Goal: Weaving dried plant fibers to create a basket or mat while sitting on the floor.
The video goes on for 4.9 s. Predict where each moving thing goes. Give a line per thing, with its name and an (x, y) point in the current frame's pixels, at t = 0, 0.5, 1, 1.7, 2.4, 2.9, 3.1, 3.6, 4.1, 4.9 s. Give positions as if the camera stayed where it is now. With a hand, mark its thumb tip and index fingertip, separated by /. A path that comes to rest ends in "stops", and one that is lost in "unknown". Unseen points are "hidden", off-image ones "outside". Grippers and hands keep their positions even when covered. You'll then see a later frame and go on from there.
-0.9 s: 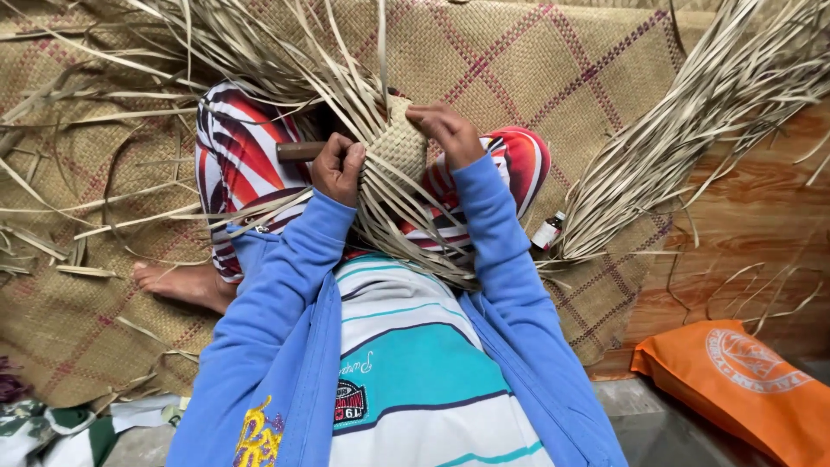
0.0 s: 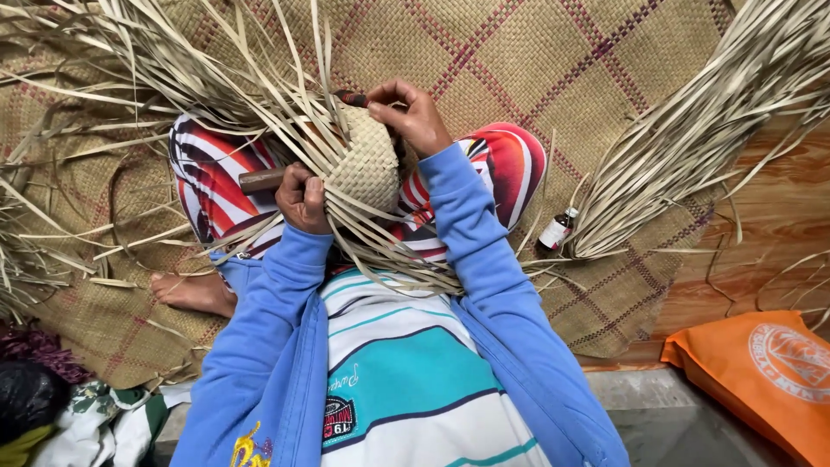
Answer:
partly woven basket with loose fiber ends: (361, 162) (365, 165) (367, 164) (370, 169) (370, 172) (367, 173) (368, 173) (365, 172) (355, 183) (359, 175)
left hand: (314, 186)/(313, 191) (319, 183)/(318, 196) (322, 180)/(320, 194) (327, 183)/(327, 196) (331, 182)/(333, 194) (331, 184)/(332, 196) (332, 184)/(332, 195) (330, 184)/(331, 196) (328, 189)/(332, 193) (333, 178)/(331, 190)
right hand: (374, 113)/(371, 100) (385, 123)/(383, 88) (379, 127)/(382, 121) (385, 131)/(389, 125) (389, 135)/(390, 130) (406, 113)/(408, 114) (381, 132)/(384, 130) (435, 95)/(448, 100) (366, 153)/(345, 153) (383, 234)/(378, 232)

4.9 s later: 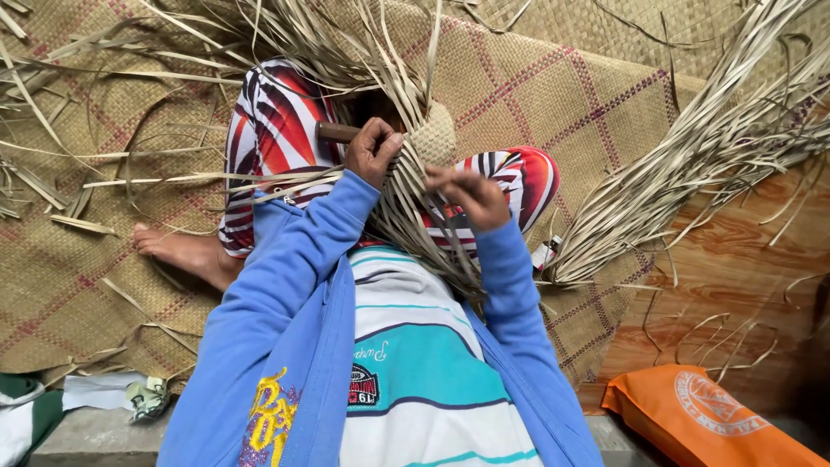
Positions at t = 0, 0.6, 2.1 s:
right hand: (440, 189)/(437, 185) (520, 202)/(550, 188) (420, 142)/(440, 84)

